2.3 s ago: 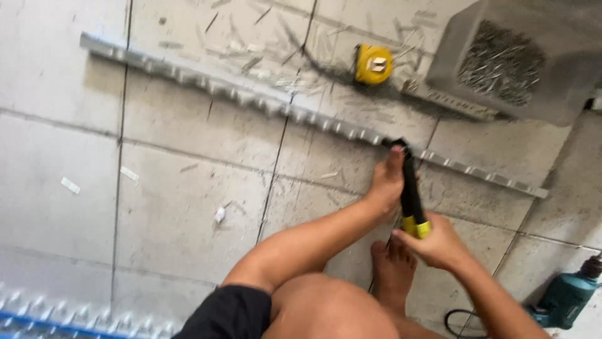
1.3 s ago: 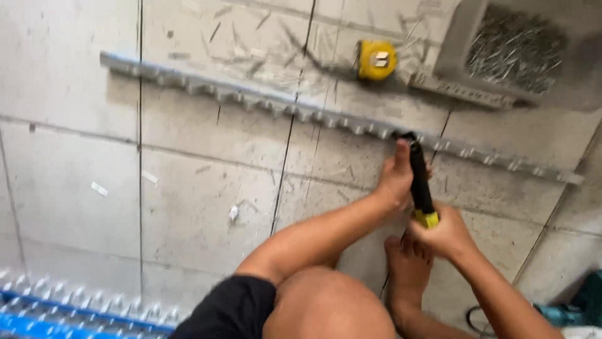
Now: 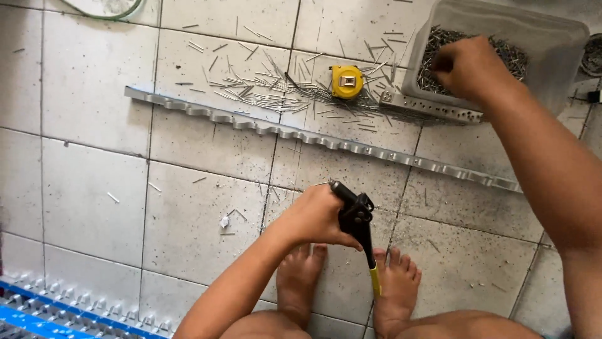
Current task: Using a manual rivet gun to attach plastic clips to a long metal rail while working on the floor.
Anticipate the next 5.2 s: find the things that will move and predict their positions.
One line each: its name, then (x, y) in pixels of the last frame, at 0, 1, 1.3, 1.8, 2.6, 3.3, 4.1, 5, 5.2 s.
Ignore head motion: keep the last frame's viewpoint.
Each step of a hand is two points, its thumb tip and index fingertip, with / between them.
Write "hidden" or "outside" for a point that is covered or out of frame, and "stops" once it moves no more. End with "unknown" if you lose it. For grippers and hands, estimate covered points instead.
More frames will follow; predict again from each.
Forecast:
black rivet gun with yellow grips: (358, 221) (379, 223) (375, 193) (390, 185) (396, 179) (401, 175) (393, 189) (396, 193) (409, 191)
long metal rail with clips: (340, 145) (340, 145) (340, 145) (340, 145) (323, 136) (307, 128) (313, 132) (325, 144) (350, 136)
small metal rivet: hidden (370, 179) (362, 152) hidden hidden hidden hidden hidden hidden
left hand: (358, 248)/(356, 218) (358, 238)/(361, 217) (388, 221)/(390, 192) (345, 170)/(329, 147) (345, 168)/(340, 143) (367, 178)/(364, 161) (362, 148)/(394, 169) (371, 160)/(397, 178) (418, 199)/(411, 187)
right hand: (440, 76)/(433, 67) (375, 186)/(358, 166) (399, 203)/(381, 135) (384, 225)/(390, 219) (392, 217)/(411, 217) (399, 212)/(409, 215) (407, 242)/(424, 220) (402, 236)/(412, 239) (407, 257)/(422, 251)

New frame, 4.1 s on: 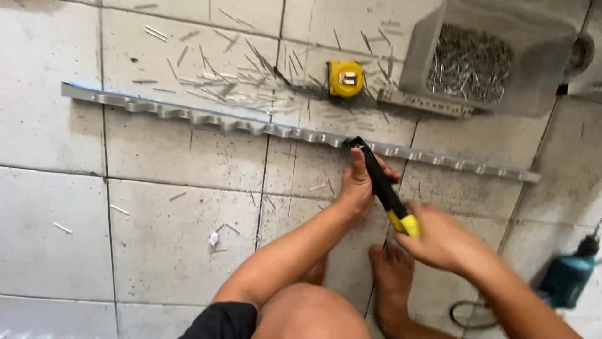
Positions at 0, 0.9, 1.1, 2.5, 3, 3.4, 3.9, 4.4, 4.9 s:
black rivet gun with yellow grips: (381, 186) (383, 189) (399, 188) (350, 250) (338, 256) (335, 259) (362, 243) (368, 235) (374, 231)
long metal rail with clips: (301, 135) (320, 153) (331, 126) stops
short perforated metal bar: (425, 105) (425, 105) (425, 105) (418, 102) outside outside hidden hidden hidden
small metal rivet: hidden hidden hidden hidden hidden hidden hidden (404, 128) (369, 202)
left hand: (349, 146)/(381, 166) (360, 159)/(384, 175) (412, 198)/(401, 184) (363, 278)/(341, 244) (348, 285)/(332, 252) (345, 280)/(328, 258) (366, 264)/(356, 244) (367, 255)/(361, 232) (365, 254)/(349, 227)
right hand: (398, 238)/(410, 213) (389, 229)/(398, 231) (401, 253)/(412, 244) (365, 94)/(360, 80) outside outside (416, 53)/(409, 49) (412, 120)/(398, 78) (374, 207)/(343, 194)

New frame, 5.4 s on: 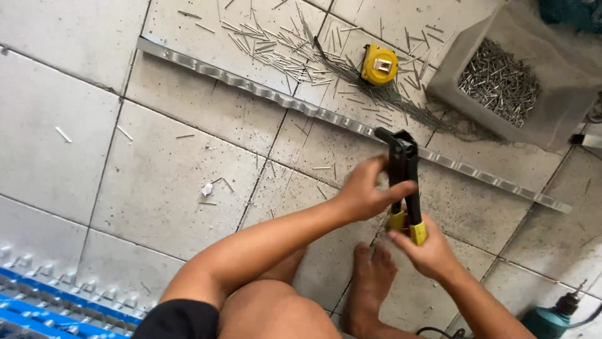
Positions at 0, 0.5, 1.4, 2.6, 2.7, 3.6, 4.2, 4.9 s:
black rivet gun with yellow grips: (404, 181) (406, 178) (407, 185) (407, 187) (403, 192) (424, 191) (363, 216) (391, 232)
long metal rail with clips: (350, 124) (351, 123) (365, 135) (376, 143) (367, 145) (365, 133) stops
left hand: (419, 188)/(401, 176) (357, 170)/(360, 133) (399, 137)/(412, 166) (398, 142)/(415, 169) (393, 142)/(409, 170) (432, 207)/(422, 172) (365, 242)/(364, 205) (367, 249)/(370, 224)
right hand: (383, 236)/(394, 228) (411, 210)/(407, 208) (396, 233)/(404, 237) (390, 229)/(401, 229) (391, 238)/(403, 230) (464, 277)/(475, 292) (500, 46)/(506, 35) (413, 186)/(408, 181)

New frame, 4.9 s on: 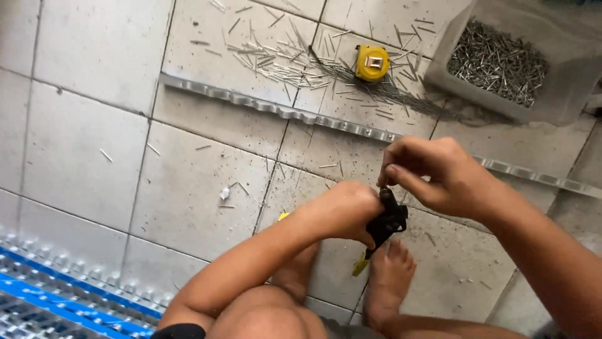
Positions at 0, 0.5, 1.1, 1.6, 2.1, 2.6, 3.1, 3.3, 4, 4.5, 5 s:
black rivet gun with yellow grips: (386, 224) (384, 220) (378, 171) (377, 171) (385, 170) (384, 168) (390, 172) (391, 172) (398, 179) (405, 185) (373, 205)
long metal rail with clips: (372, 134) (372, 134) (372, 134) (372, 134) (372, 134) (361, 129) (367, 135) (369, 137) (383, 142) (389, 155) (393, 156)
left hand: (365, 242)/(365, 218) (362, 233)/(368, 215) (381, 143)/(385, 159) (383, 143)/(379, 159) (381, 135)/(386, 156) (363, 125)/(388, 152) (367, 129)/(390, 152) (370, 131)/(393, 153) (373, 131)/(397, 152) (415, 157)/(414, 172) (372, 231)/(372, 205)
right hand: (392, 177)/(386, 172) (383, 168)/(377, 165) (365, 232)/(374, 212) (371, 224)/(378, 220) (384, 219)/(393, 217) (395, 227)/(405, 225) (386, 216)/(398, 215) (387, 219)/(398, 216) (395, 230)/(405, 220) (407, 234)/(412, 227) (421, 168)/(426, 148)

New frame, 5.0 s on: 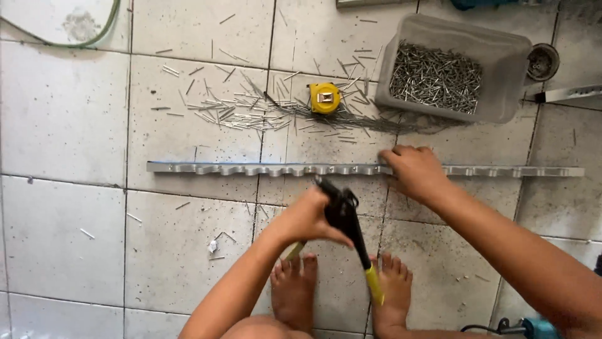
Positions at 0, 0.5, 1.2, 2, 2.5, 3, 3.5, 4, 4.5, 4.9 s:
black rivet gun with yellow grips: (345, 222) (345, 238) (356, 232) (363, 229) (364, 180) (371, 177) (370, 176) (364, 181) stops
long metal rail with clips: (363, 169) (380, 145) (380, 145) (380, 145) (380, 145) (380, 145) (380, 145) (365, 149) (371, 149) (377, 154)
small metal rivet: hidden hidden (404, 102) (351, 188) hidden hidden hidden hidden hidden hidden
left hand: (350, 247)/(344, 223) (350, 264)/(340, 237) (351, 251)/(342, 229) (357, 254)/(355, 225) (361, 152)/(364, 161) (359, 147)/(366, 159) (355, 141)/(362, 165) (350, 145)/(365, 165) (345, 148)/(367, 170) (347, 149)/(374, 174)
right hand: (385, 177)/(385, 158) (416, 76)/(412, 61) (426, 102)/(416, 100) (359, 213)/(340, 184) (372, 230)/(372, 220) (382, 227)/(386, 220) (379, 219)/(380, 214) (375, 238)/(388, 222) (387, 244)/(392, 224) (370, 235)/(389, 215)

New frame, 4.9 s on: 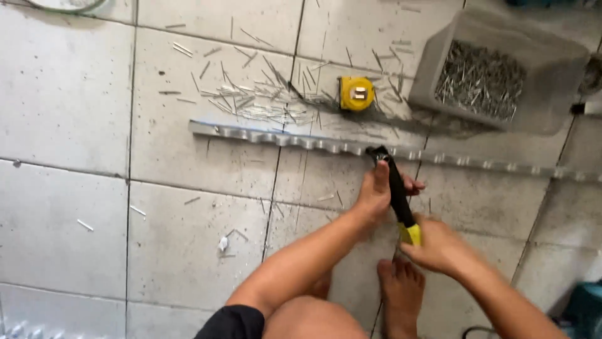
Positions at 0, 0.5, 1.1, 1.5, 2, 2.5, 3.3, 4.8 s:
black rivet gun with yellow grips: (396, 193) (399, 188) (377, 200) (358, 245) (385, 243) (375, 215) (372, 191) (391, 190)
long metal rail with clips: (400, 153) (406, 158) (400, 152) (400, 152) (400, 152) (400, 152) (400, 152) (417, 152)
small metal rivet: hidden hidden hidden hidden (385, 208) (351, 170) hidden hidden
left hand: (381, 156)/(407, 184) (387, 164)/(403, 180) (386, 227)/(378, 195) (368, 273)/(353, 240) (371, 266)/(365, 234) (391, 247)/(385, 217) (353, 166)/(370, 177) (363, 148)/(389, 167)
right hand: (395, 247)/(414, 225) (399, 228)/(406, 235) (462, 165)/(461, 161) (440, 53)/(440, 45) (386, 198)/(385, 193) (410, 232)/(375, 182) (389, 235)/(399, 219) (410, 247)/(414, 231)

